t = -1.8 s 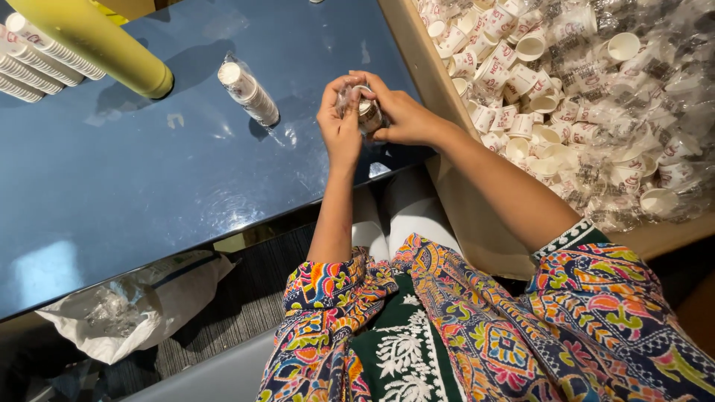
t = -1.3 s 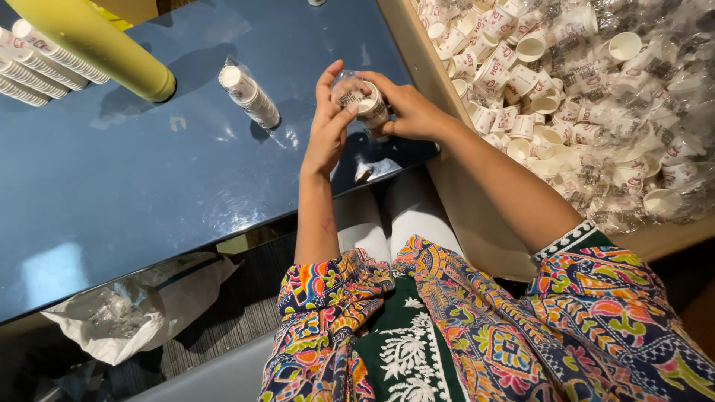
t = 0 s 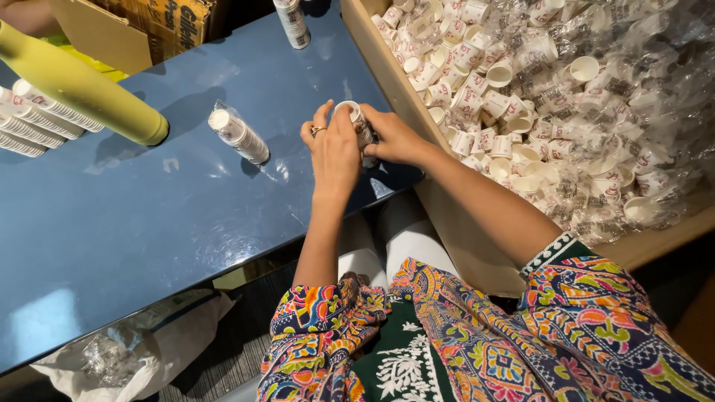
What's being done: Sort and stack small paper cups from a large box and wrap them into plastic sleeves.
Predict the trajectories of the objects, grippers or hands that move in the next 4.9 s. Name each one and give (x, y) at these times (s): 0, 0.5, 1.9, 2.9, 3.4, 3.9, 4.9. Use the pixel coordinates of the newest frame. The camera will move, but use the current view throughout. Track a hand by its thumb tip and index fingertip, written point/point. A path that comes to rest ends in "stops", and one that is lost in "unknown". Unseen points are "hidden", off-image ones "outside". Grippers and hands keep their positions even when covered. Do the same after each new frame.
plastic-wrapped stack of paper cups: (359, 131) (349, 128) (216, 165) (232, 153) stops
left hand: (355, 126)/(348, 110) (314, 120)/(329, 116) (244, 163)/(193, 172) (489, 136)/(479, 100) (486, 138)/(478, 99) (491, 108)/(498, 106) (483, 118)/(493, 114)
right hand: (363, 150)/(355, 114) (354, 141)/(340, 125) (356, 127)/(346, 86) (469, 107)/(467, 87) (451, 112)/(444, 103) (510, 128)/(500, 107) (520, 104)/(518, 101)

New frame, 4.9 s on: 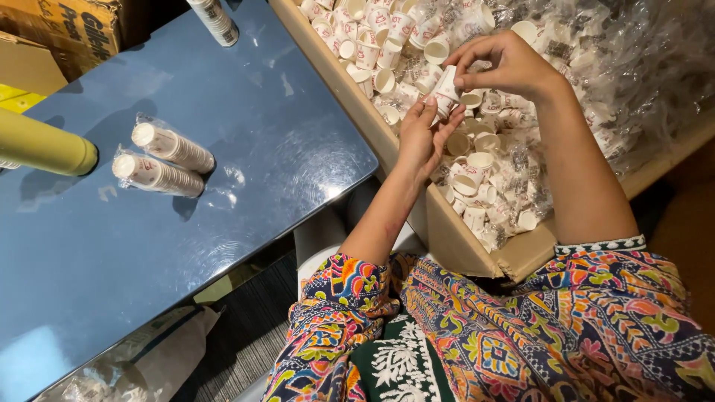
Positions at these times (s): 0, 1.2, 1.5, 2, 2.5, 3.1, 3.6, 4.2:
short unwrapped stack of paper cups: (441, 105) (437, 111) (436, 109) (430, 109) (430, 111) (421, 111) (425, 108) (443, 108)
white paper cup with red print: hidden (445, 87) (439, 98) (433, 100) (431, 105) hidden hidden hidden
white paper cup with red print: hidden hidden hidden hidden (442, 82) (425, 102) (430, 97) hidden
left hand: (431, 98)/(441, 92) (423, 96)/(431, 91) (417, 92)/(422, 86) (413, 97)/(411, 88) (411, 96)/(413, 86) (399, 98)/(405, 82) (404, 92)/(409, 82) (426, 90)/(432, 87)
right hand: (461, 80)/(459, 77) (448, 95)/(454, 82) (449, 65)/(442, 71) (437, 128)/(432, 116) (454, 86)/(456, 74) (455, 158)/(431, 130) (464, 122)/(469, 97) (447, 81)/(442, 75)

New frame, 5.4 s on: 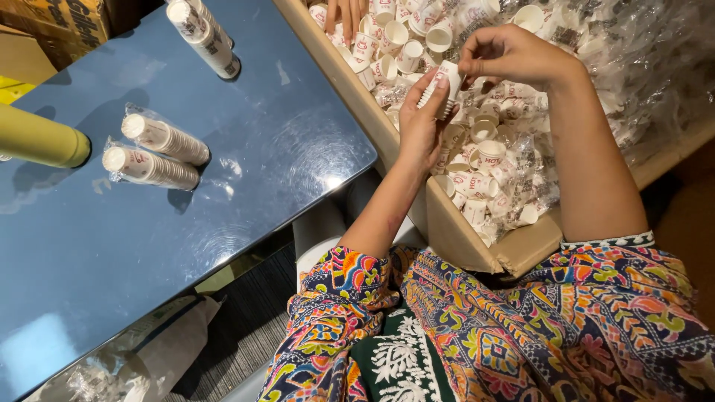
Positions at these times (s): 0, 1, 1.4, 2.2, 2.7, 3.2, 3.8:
white paper cup with red print: hidden (477, 69) (460, 76) (457, 82) (460, 81) (462, 80) (457, 83)
white paper cup with red print: hidden hidden hidden (478, 77) (492, 72) (492, 71) (463, 60)
right hand: (464, 68)/(466, 69) (476, 98)/(465, 65) (473, 86)/(443, 49) (475, 73)/(474, 61) (502, 61)/(503, 50) (499, 61)/(502, 52) (489, 55)/(488, 53)

